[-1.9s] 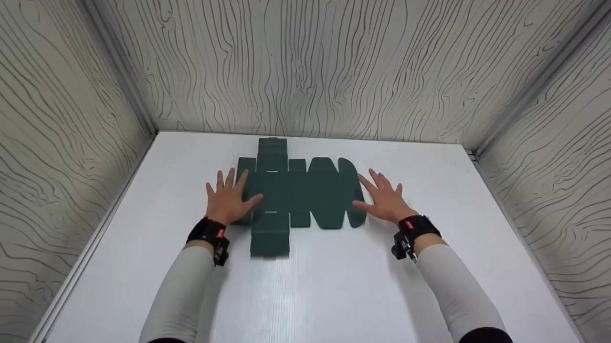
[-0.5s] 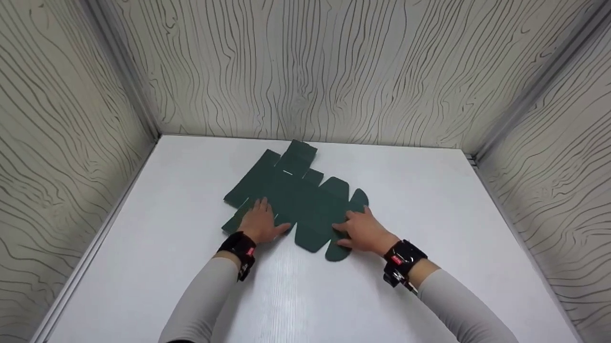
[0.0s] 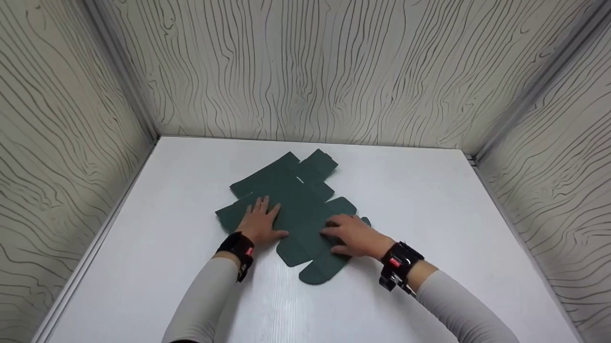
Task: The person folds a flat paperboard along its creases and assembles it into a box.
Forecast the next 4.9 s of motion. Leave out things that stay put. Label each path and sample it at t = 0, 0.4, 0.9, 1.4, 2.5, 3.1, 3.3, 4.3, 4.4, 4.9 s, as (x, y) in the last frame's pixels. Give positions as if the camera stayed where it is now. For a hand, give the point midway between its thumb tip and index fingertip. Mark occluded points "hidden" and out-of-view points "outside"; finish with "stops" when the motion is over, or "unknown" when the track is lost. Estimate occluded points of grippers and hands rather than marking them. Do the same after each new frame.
left hand: (291, 225) (290, 225) (292, 228) (299, 229) (312, 241) unknown
right hand: (333, 250) (337, 244) (333, 250) (331, 249) (340, 209) (348, 185) (348, 184) (352, 179) (353, 179) (357, 184)

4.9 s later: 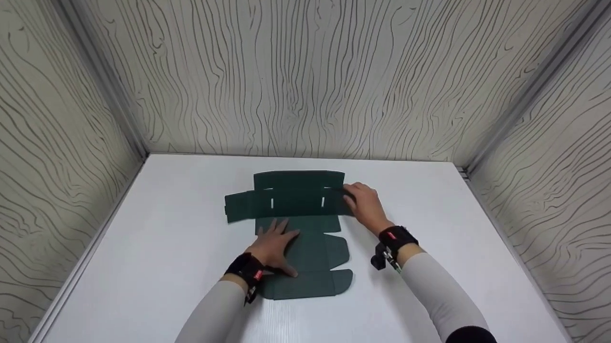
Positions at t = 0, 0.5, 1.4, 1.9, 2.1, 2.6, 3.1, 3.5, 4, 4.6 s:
left hand: (307, 259) (306, 260) (311, 185) (306, 201) (307, 210) (307, 217) stops
right hand: (350, 200) (352, 202) (354, 203) (353, 205) (352, 204) (351, 206) (351, 206) (351, 205) (338, 217) (333, 219)

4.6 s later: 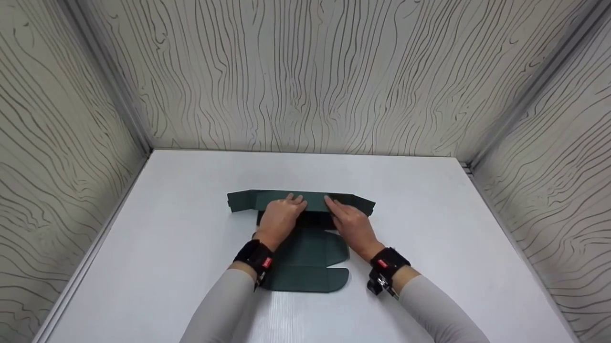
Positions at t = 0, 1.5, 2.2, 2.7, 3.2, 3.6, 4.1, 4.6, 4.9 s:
right hand: (336, 214) (329, 214) (330, 215) (347, 225) (343, 227) (343, 228) (339, 226) (329, 229) (325, 233)

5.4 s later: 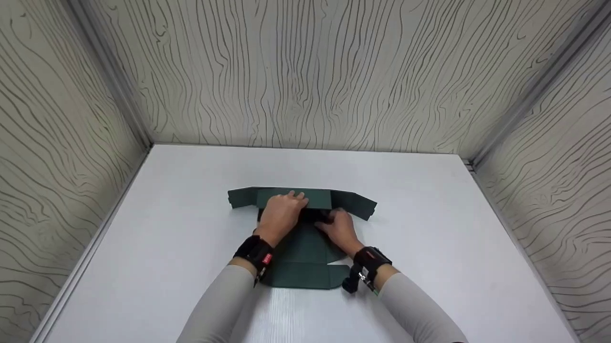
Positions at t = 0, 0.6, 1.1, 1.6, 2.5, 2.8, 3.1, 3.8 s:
right hand: (327, 232) (329, 229) (336, 226) (354, 211) (359, 206) (357, 211) (356, 214) (350, 221)

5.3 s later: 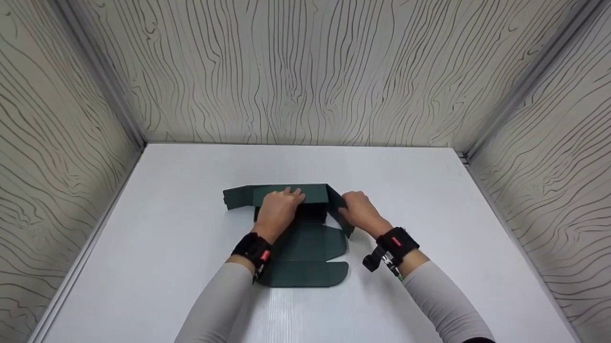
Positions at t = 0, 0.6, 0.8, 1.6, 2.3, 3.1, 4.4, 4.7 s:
right hand: (347, 217) (341, 222) (338, 222) (325, 215) (326, 221) (326, 216) (330, 212) (331, 212)

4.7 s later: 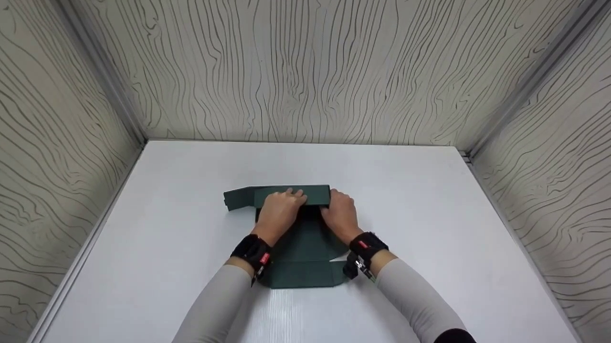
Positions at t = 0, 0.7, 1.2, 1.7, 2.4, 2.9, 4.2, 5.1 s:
left hand: (310, 206) (311, 205) (311, 204) (311, 204) (305, 207) (305, 207) (294, 204) (302, 202)
right hand: (332, 210) (333, 210) (334, 210) (322, 198) (327, 194) (323, 197) (312, 200) (313, 200)

